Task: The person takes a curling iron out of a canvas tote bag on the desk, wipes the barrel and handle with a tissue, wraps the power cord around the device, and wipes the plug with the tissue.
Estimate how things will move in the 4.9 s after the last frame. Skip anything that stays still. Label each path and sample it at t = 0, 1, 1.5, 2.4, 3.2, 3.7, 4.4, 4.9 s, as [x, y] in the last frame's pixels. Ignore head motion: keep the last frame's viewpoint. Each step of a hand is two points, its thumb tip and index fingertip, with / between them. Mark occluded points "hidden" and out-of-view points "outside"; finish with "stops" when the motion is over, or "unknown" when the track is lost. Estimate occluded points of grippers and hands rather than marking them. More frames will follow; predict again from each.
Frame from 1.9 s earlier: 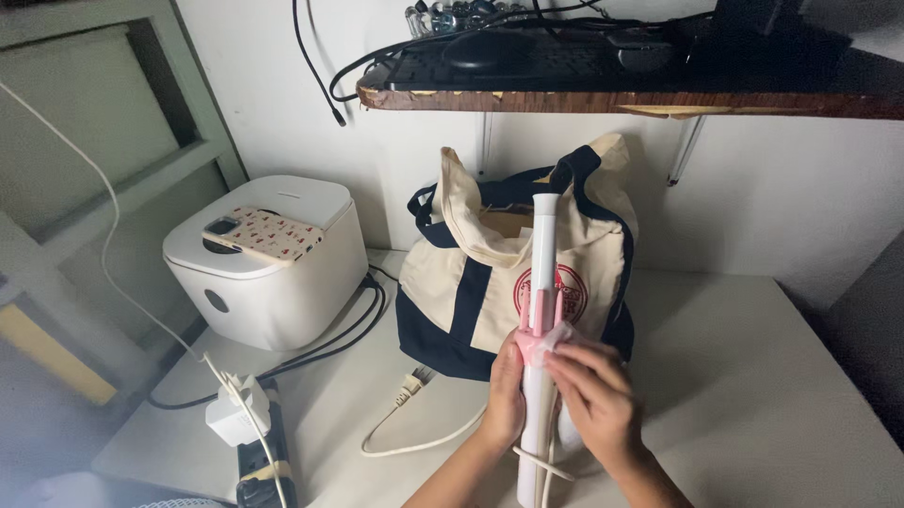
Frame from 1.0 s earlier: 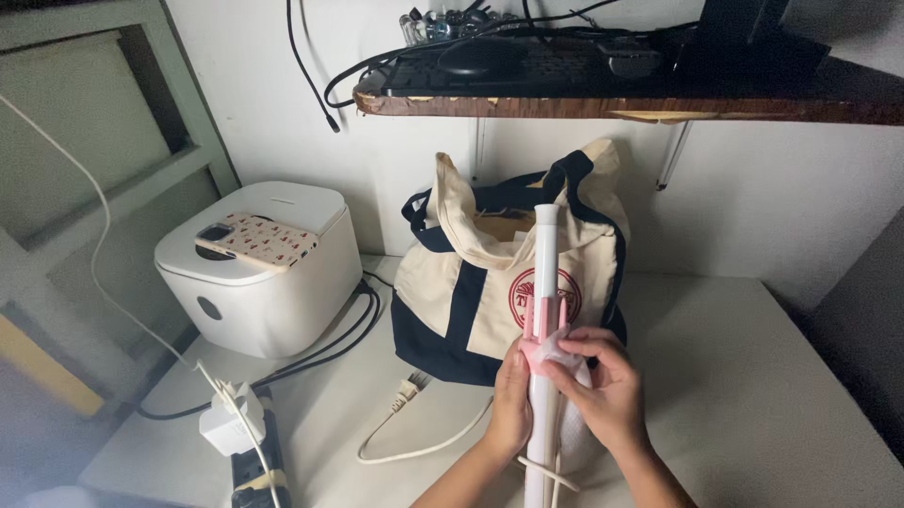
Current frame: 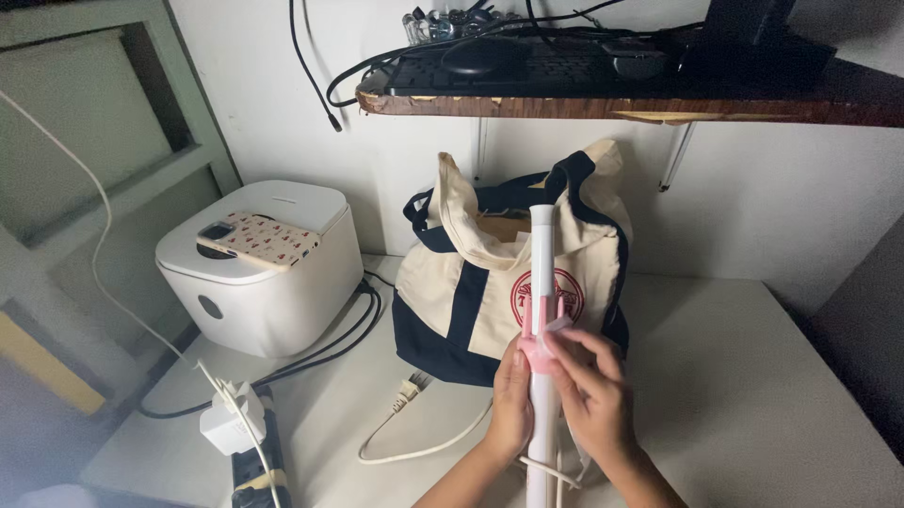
white and pink curling iron: [541, 360] [546, 369] [541, 366] [538, 363] [529, 357] [527, 352] [552, 342] [555, 344]
white tissue: [557, 332] [547, 311] [560, 333] [561, 317] [560, 342] [553, 347] [581, 345] [581, 342]
left hand: [517, 355]/[541, 333] [530, 362]/[545, 336] [523, 360]/[540, 337] [508, 355]/[539, 337] [499, 352]/[527, 333] [504, 352]/[504, 319] outside/[647, 492] outside
right hand: [551, 366]/[550, 338] [542, 347]/[544, 309] [543, 379]/[541, 357] [564, 348]/[562, 321] [559, 364]/[559, 346] [528, 396]/[532, 363] [547, 383]/[550, 355] [549, 382]/[551, 354]

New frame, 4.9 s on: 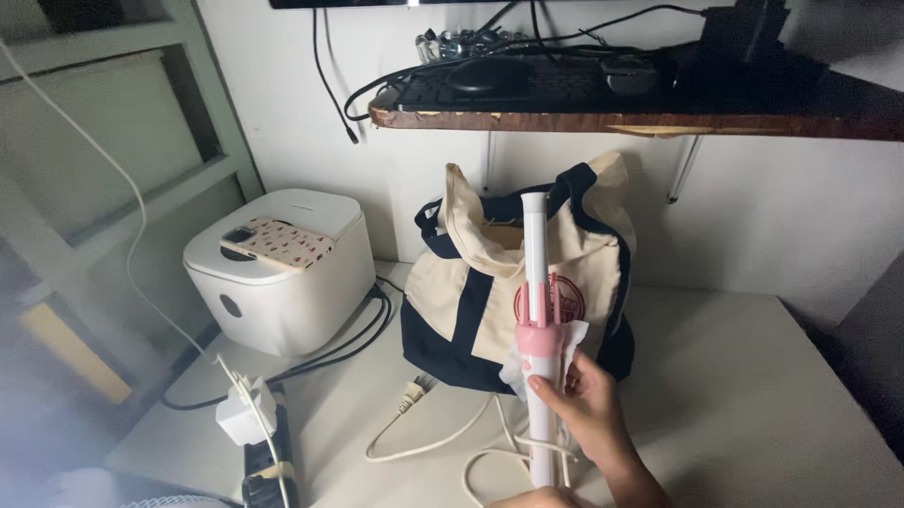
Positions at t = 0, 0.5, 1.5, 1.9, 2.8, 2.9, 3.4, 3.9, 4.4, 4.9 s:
white and pink curling iron: [540, 346] [538, 337] [655, 311] [677, 312] [596, 291] [583, 279] [532, 258] [545, 267] [553, 273] [541, 268]
white tissue: [565, 344] [567, 342] [593, 314] [616, 309] [564, 323] [552, 323] [551, 342] [553, 351] [524, 332] [548, 345]
left hand: outside outside [522, 429]/[521, 380] [497, 471]/[505, 460] [564, 442]/[561, 405] [554, 429]/[551, 398] [534, 403]/[531, 363] stops
right hand: [533, 381]/[536, 355] [531, 375]/[537, 349] [635, 335]/[650, 309] [659, 334]/[669, 310] [594, 350]/[609, 322] [577, 357]/[589, 330] [550, 368]/[544, 364] [543, 368]/[537, 344] [537, 381]/[527, 351] [522, 386]/[522, 373]

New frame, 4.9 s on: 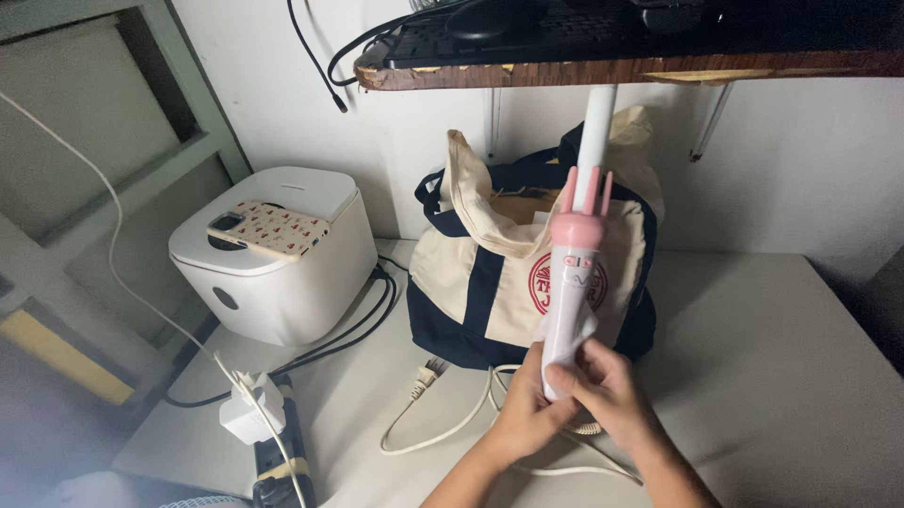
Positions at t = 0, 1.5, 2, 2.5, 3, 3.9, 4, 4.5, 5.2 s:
white tissue: [582, 327] [608, 329] [589, 344] [605, 333] [559, 383] [564, 368] [570, 373] [579, 353] [613, 352]
left hand: [575, 398]/[565, 349] [554, 374]/[569, 370] [544, 378]/[564, 364] [551, 405]/[577, 340] [525, 347]/[564, 357] [530, 343]/[564, 343] [530, 347]/[559, 335] [522, 346]/[567, 370] [525, 353]/[569, 359]
right hand: [556, 374]/[553, 358] [641, 321]/[612, 315] [590, 362]/[573, 344] [591, 352]/[596, 327] [571, 426]/[567, 415] [564, 386]/[558, 366] [563, 393]/[557, 364] [565, 375]/[571, 342] [610, 361]/[622, 319]

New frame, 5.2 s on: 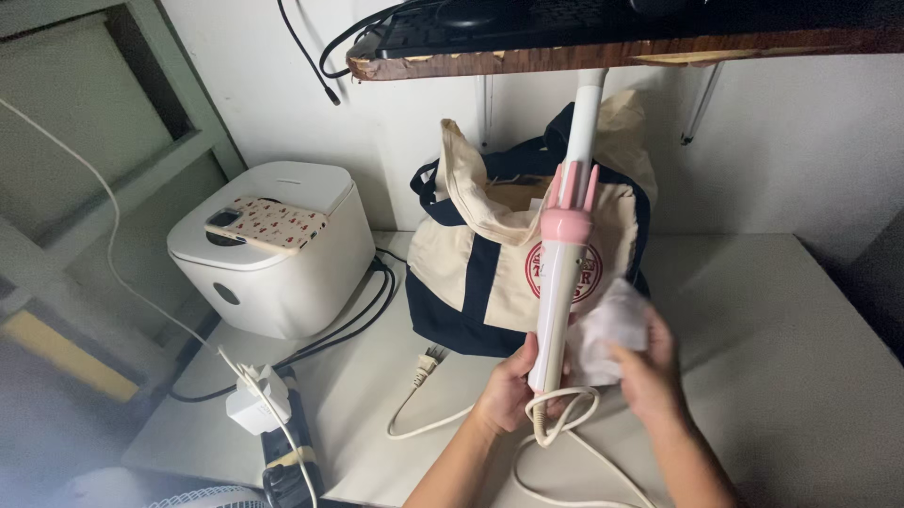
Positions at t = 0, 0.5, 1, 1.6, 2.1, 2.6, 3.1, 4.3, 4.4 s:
white and pink curling iron: [564, 238] [564, 244] [565, 255] [578, 261] [592, 265] [578, 260] [517, 250] [491, 249] [494, 248]
white tissue: [609, 333] [615, 336] [582, 329] [601, 314] [611, 303] [613, 334] [610, 407] [630, 378] [626, 382]
left hand: [523, 336]/[566, 341] [525, 325]/[569, 328] [527, 325]/[563, 374] [536, 331]/[571, 375] [546, 334]/[579, 379] [527, 337]/[583, 358] [517, 332]/[556, 334] [524, 333]/[548, 323] [525, 334]/[548, 321]
right hand: [607, 342]/[617, 300] [615, 326]/[624, 302] [583, 365]/[548, 342] [591, 345]/[565, 319] [604, 328]/[577, 304] [622, 337]/[616, 326] [594, 386]/[579, 372] [621, 359]/[615, 350] [618, 362]/[611, 353]

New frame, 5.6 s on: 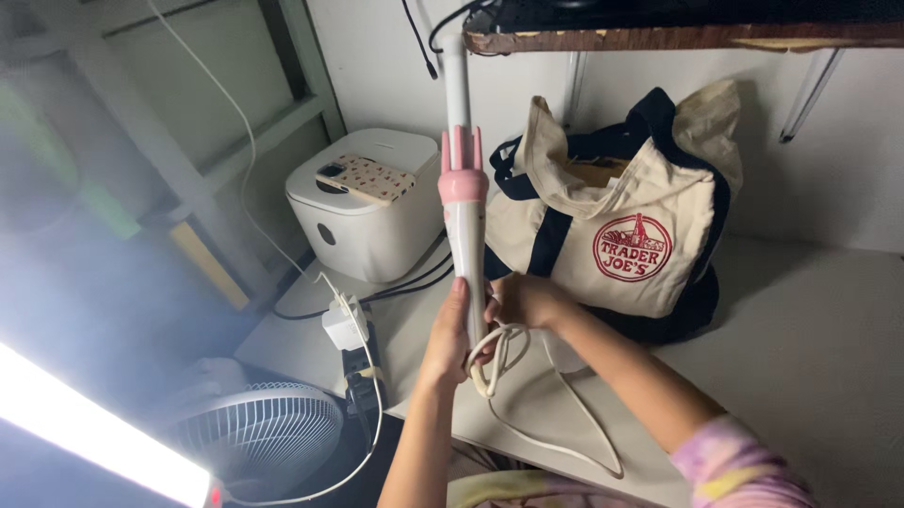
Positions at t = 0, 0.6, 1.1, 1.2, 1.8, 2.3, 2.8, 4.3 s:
white and pink curling iron: [463, 202] [425, 210] [439, 222] [444, 224] [463, 269] [480, 295] [468, 293] [496, 316]
white tissue: [562, 350] [590, 326] [859, 332] outside [802, 328] [754, 300] [679, 289] [661, 293]
cream power cord with plug: [497, 302] [677, 273] [892, 238] outside [809, 270] [747, 245] [664, 244] [643, 256]
left hand: [455, 281]/[489, 292] [444, 283]/[477, 292] [468, 288]/[489, 298] [475, 288]/[494, 300] [508, 338]/[516, 347] [511, 358]/[524, 372] [501, 345]/[515, 357] [518, 296]/[497, 306]
right hand: [489, 313]/[492, 307] [490, 319]/[489, 334] [876, 282]/[886, 263] outside [793, 273]/[806, 255] [748, 253]/[751, 234] [674, 256]/[665, 236] [647, 280]/[617, 271]

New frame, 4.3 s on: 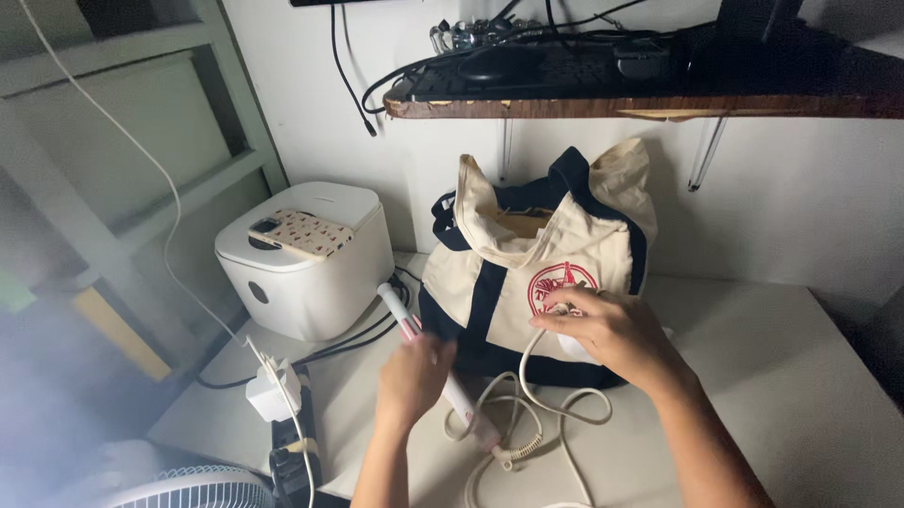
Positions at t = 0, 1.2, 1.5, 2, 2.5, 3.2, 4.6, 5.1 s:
white and pink curling iron: [435, 367] [423, 349] stops
white tissue: [576, 339] [553, 347] [541, 356] [532, 357] [532, 351] [547, 362] [543, 367] [556, 357]
cream power cord with plug: [565, 302] [511, 303] [516, 306] [518, 312] [522, 315] stops
left hand: [453, 346]/[435, 357] [518, 337]/[518, 303] [516, 335]/[521, 306] [514, 329]/[517, 304] [519, 332]/[522, 308] [518, 334]/[535, 327] [518, 338]/[528, 332] [514, 337]/[529, 342]
right hand: [564, 326]/[535, 319] [555, 315]/[549, 302] [533, 320]/[530, 303] [528, 324]/[531, 317] [532, 329]/[535, 322] [529, 320]/[530, 304] [529, 321]/[531, 308] [553, 320]/[547, 305]

